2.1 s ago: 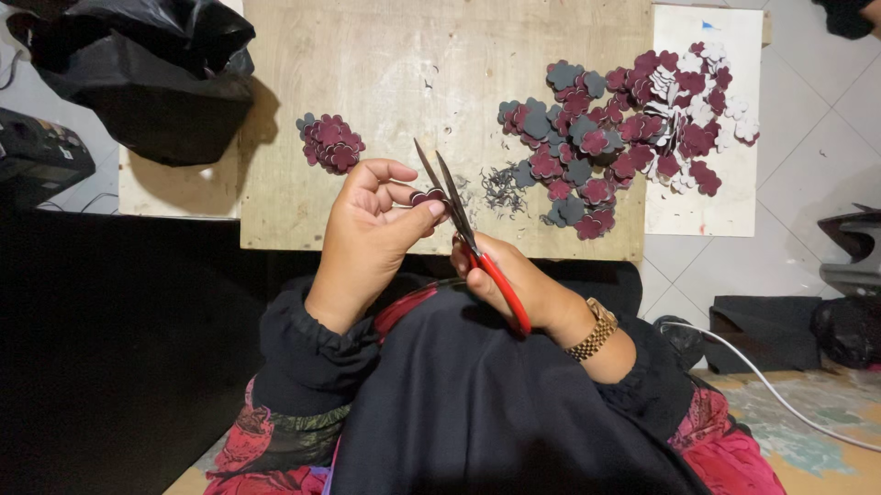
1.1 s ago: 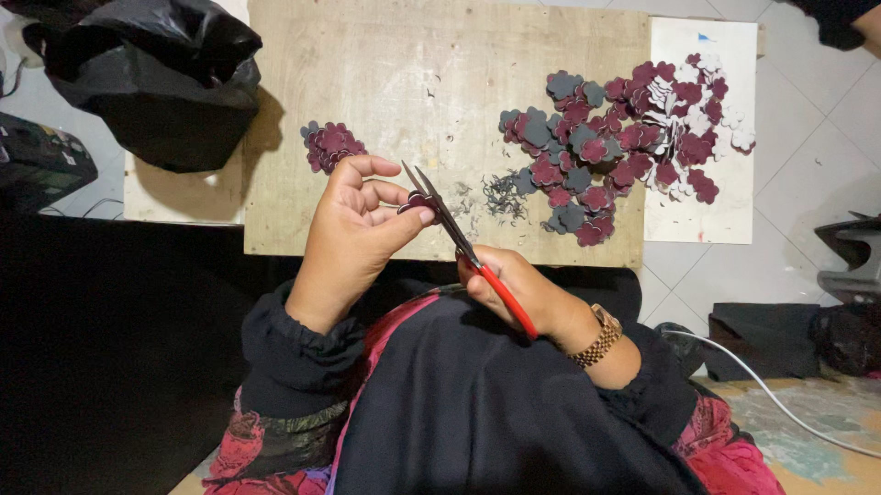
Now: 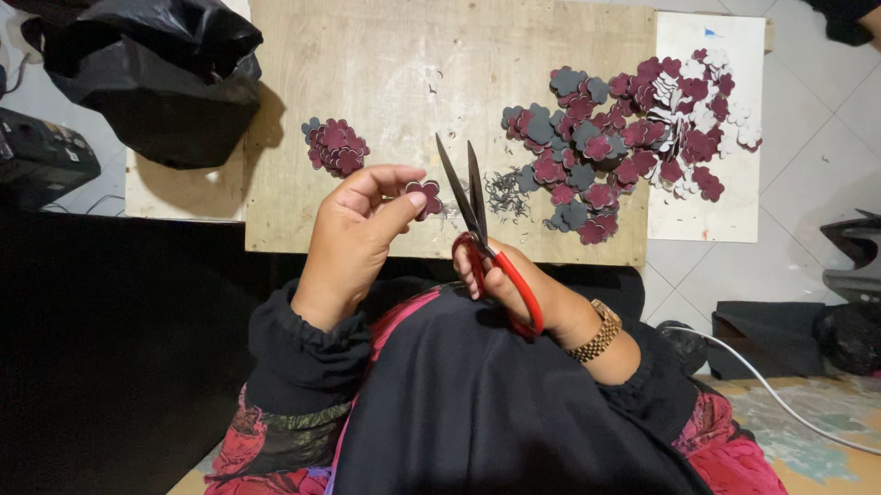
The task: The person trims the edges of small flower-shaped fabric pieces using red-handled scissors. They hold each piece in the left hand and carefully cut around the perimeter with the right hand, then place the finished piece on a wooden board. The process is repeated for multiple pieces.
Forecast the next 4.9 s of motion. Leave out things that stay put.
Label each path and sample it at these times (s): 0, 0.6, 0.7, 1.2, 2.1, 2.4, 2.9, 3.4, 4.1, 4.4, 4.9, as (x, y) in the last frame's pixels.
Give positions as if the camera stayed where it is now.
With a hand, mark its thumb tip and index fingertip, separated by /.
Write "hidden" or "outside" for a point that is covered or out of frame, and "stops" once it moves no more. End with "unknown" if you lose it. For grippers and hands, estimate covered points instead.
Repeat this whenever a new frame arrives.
red-handled scissors: (483, 243) (489, 242) (496, 241) (484, 245) (557, 214) (554, 227) (575, 224) (565, 219) (570, 204) (586, 162) (541, 208)
maroon fabric flower piece: (424, 197) (431, 175) (421, 184) (343, 158) (343, 158) (343, 158) hidden hidden hidden hidden hidden
maroon fabric flower piece: hidden hidden hidden hidden hidden hidden hidden (517, 130) (516, 125) (510, 149) (470, 174)
left hand: (417, 200)/(419, 177) (425, 196)/(410, 163) (418, 187)/(411, 172) (342, 151)/(314, 140) (468, 236)/(415, 153) (540, 221)/(510, 138) (551, 140)/(563, 87) (541, 148)/(552, 119) (509, 128)/(516, 115) (502, 170)/(505, 153) (464, 189)/(457, 177)
right hand: (495, 276)/(464, 275) (493, 276)/(470, 275) (492, 280)/(474, 271) (477, 281)/(466, 275) (558, 225)/(521, 240) (548, 245)/(519, 252) (560, 239)/(533, 250) (547, 231)/(527, 244) (549, 217)/(531, 229) (539, 183)/(536, 192) (495, 244)/(506, 231)

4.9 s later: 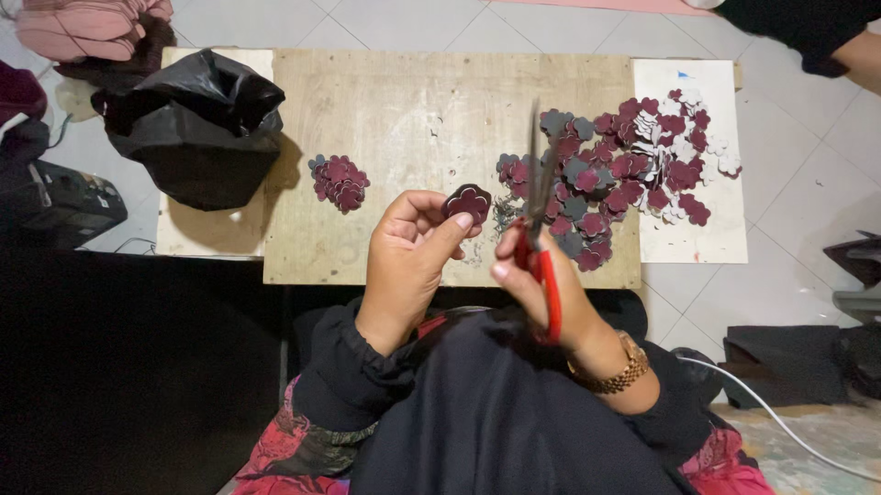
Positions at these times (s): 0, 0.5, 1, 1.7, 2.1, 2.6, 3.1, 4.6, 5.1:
red-handled scissors: (534, 234) (494, 267) (501, 266) (501, 265) (499, 262) (496, 264) (488, 266) (476, 276) (476, 276)
maroon fabric flower piece: (467, 205) (463, 211) (475, 214) (477, 216) (473, 216) (464, 213) (450, 213) (446, 236) (452, 240)
left hand: (462, 218)/(455, 208) (459, 219)/(456, 215) (472, 225)/(464, 225) (472, 226)/(465, 229) (469, 226)/(463, 230) (461, 220)/(453, 221) (449, 225)/(431, 205) (438, 248)/(417, 222) (443, 252)/(426, 229)
right hand: (493, 268)/(503, 256) (484, 306)/(466, 276) (496, 303)/(469, 273) (499, 301)/(469, 278) (504, 295)/(471, 280) (500, 299)/(480, 292) (498, 304)/(484, 302) (483, 320)/(482, 311) (486, 319)/(484, 310)

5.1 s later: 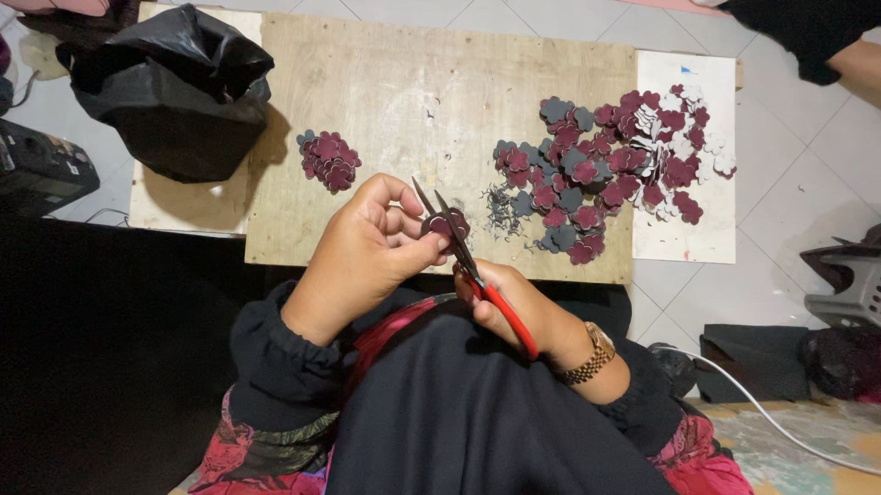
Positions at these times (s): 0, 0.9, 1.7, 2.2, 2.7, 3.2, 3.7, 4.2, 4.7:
red-handled scissors: (469, 265) (484, 267) (493, 259) (488, 257) (485, 258) (484, 257) (481, 255) stops
maroon fabric flower piece: (446, 227) (465, 235) (478, 231) (466, 227) (457, 225) (456, 227) (450, 224) (443, 219) (432, 214)
left hand: (437, 239)/(420, 214) (459, 239)/(460, 243) (476, 241)/(474, 252) (462, 234)/(460, 241) (450, 227)/(451, 232) (452, 230)/(451, 235) (442, 223)/(441, 226) (434, 218)/(433, 217) (427, 210)/(426, 205)
right hand: (479, 309)/(475, 300) (498, 310)/(460, 288) (500, 299)/(460, 272) (492, 296)/(476, 286) (490, 301)/(474, 285) (485, 297)/(474, 285) (485, 294)/(476, 290) (482, 290)/(475, 292) (472, 288)/(476, 297)

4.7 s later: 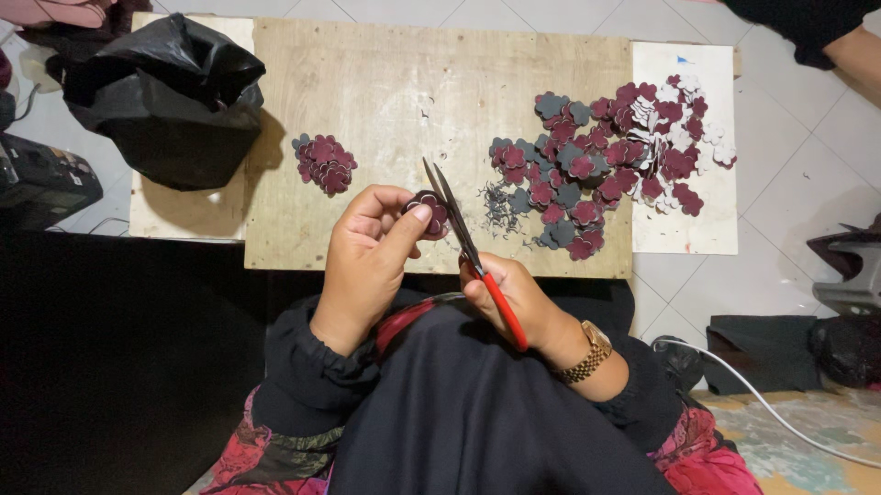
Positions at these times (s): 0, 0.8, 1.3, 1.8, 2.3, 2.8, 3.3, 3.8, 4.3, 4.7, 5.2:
maroon fabric flower piece: (427, 214) (434, 214) (431, 214) (431, 212) (430, 210) (428, 214) (441, 227) (448, 230) (460, 233) stops
left hand: (422, 211)/(421, 205) (439, 225)/(425, 204) (432, 221)/(424, 212) (428, 216)/(421, 204) (424, 218)/(404, 185) (417, 222)/(391, 175) (428, 234)/(403, 187) (443, 237)/(436, 219) (454, 236)/(450, 239) (460, 242)/(456, 246) (454, 237)/(454, 237)
right hand: (470, 287)/(475, 296) (476, 299)/(468, 287) (478, 296)/(471, 292) (479, 295)/(474, 295) (478, 300)/(477, 301) (470, 301)/(479, 303) (476, 312)/(467, 301) (489, 310)/(443, 275) (494, 301)/(450, 274) (492, 298)/(462, 281) (483, 298)/(463, 284)

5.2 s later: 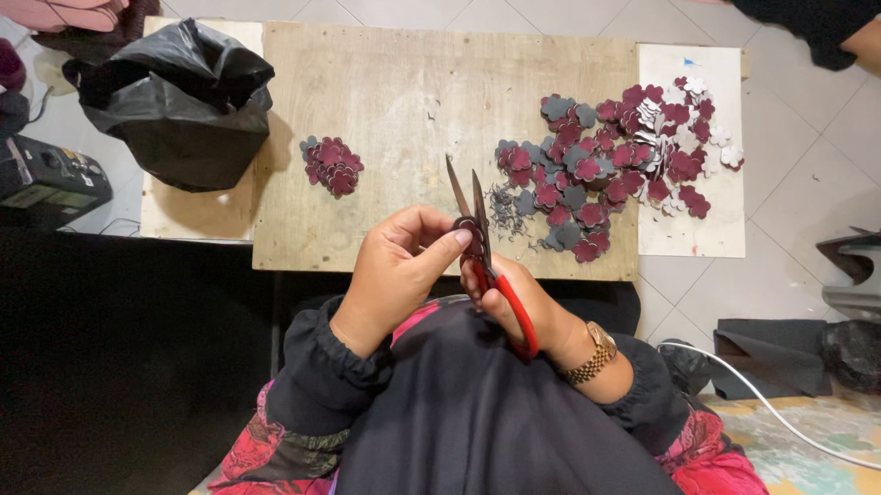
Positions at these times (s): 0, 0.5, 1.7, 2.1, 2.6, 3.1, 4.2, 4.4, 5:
maroon fabric flower piece: (468, 235) (475, 233) (451, 230) (440, 226) (425, 211) (436, 214) (436, 218) (433, 217) (425, 206)
left hand: (460, 238)/(460, 238) (467, 235)/(467, 236) (445, 223)/(446, 223) (435, 218)/(436, 216) (428, 219)/(428, 204) (437, 217)/(436, 207) (441, 221)/(438, 212) (438, 218)/(437, 209) (426, 213)/(411, 180)
right hand: (489, 299)/(469, 285) (499, 299)/(473, 284) (484, 290)/(479, 293) (475, 288)/(481, 294) (471, 287)/(480, 296) (482, 299)/(474, 292) (481, 290)/(476, 294) (477, 288)/(478, 295) (474, 290)/(481, 297)

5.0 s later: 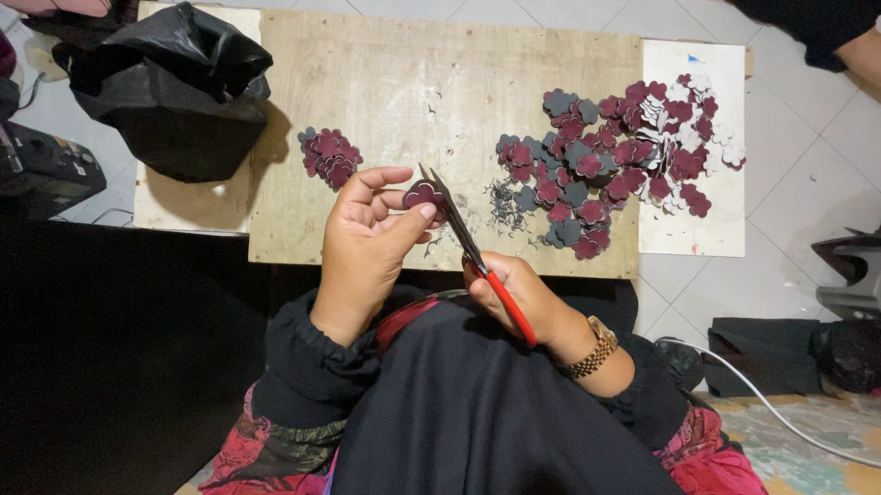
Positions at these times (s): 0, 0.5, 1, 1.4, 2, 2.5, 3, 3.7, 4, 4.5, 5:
maroon fabric flower piece: (425, 201) (434, 212) (434, 213) (435, 210) (444, 224) (452, 234) (460, 239) (455, 230) (449, 228) (437, 225) (431, 218)
left hand: (426, 208)/(412, 174) (430, 223)/(408, 180) (427, 223)/(404, 181) (425, 223)/(397, 179) (432, 235)/(408, 201) (448, 241)/(438, 227) (457, 244)/(454, 248) (449, 232)/(449, 233) (443, 228)/(440, 228) (430, 222)/(430, 218) (423, 217)/(424, 214)
right hand: (473, 286)/(480, 293) (475, 300)/(475, 295) (478, 298)/(481, 298) (473, 293)/(480, 297) (477, 308)/(464, 293) (490, 311)/(452, 283) (486, 306)/(448, 258) (483, 293)/(467, 277) (482, 293)/(476, 287) (475, 287)/(478, 291) (468, 282)/(476, 290)

